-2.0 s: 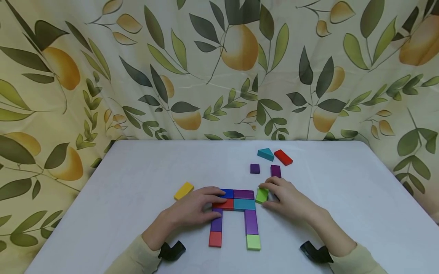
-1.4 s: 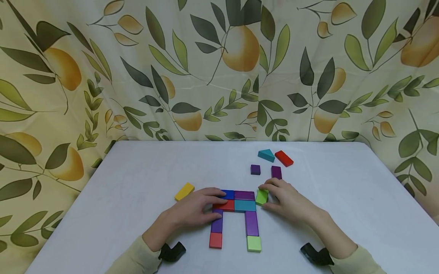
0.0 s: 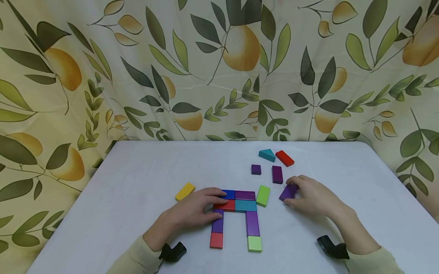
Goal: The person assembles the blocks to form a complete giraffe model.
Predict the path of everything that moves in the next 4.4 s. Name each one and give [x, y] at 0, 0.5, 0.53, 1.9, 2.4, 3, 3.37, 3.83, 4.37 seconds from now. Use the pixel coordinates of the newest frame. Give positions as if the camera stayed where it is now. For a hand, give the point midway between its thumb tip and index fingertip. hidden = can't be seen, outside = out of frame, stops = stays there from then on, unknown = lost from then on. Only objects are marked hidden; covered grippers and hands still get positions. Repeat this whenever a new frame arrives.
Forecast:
violet rectangular block: [288, 193] [277, 180] [275, 180] [268, 178] stops
right hand: [292, 193] [283, 180] [282, 180] [274, 177] [272, 177] [272, 178] [272, 177] [272, 177] [282, 174]

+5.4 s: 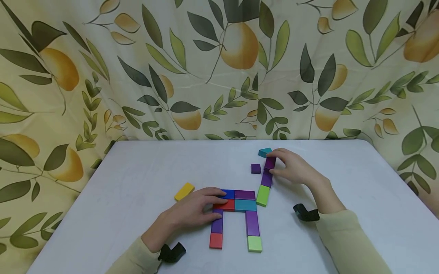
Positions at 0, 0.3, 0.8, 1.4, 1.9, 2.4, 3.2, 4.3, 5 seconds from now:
dark purple rectangular block: [270, 163] [254, 156] [251, 156] [269, 161] stops
right hand: [276, 163] [260, 156] [258, 156] [275, 160] [275, 160] [275, 161] [274, 162] [291, 151] [296, 158]

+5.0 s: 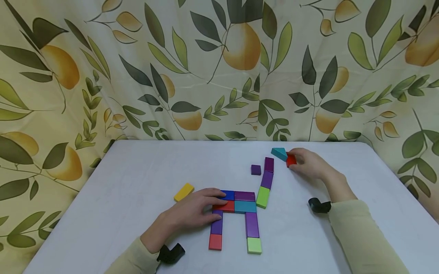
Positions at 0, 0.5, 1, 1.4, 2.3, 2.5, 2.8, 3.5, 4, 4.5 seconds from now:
red rectangular block: [291, 160] [296, 158] [271, 148] [263, 148] [272, 150] stops
right hand: [296, 160] [301, 158] [276, 149] [269, 148] [277, 150] [275, 151] [274, 151] [283, 152] [283, 154] [263, 167]

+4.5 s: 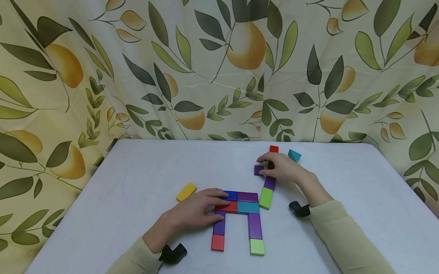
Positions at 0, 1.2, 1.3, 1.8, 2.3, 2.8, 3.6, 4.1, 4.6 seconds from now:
small purple square block: [259, 170] [273, 142] stops
right hand: [266, 168] [282, 143] [282, 143] [283, 141] [284, 143] [283, 144] [283, 145] [286, 144] [299, 153]

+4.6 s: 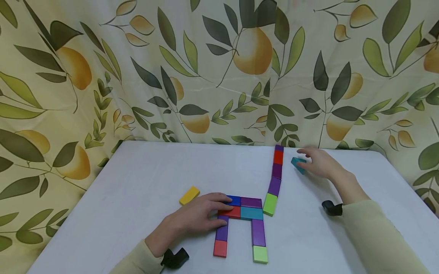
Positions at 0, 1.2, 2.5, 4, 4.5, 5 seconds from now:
teal triangular block: [298, 164] [293, 153] stops
right hand: [304, 158] [300, 151] [303, 148] [258, 221] [258, 221] unknown

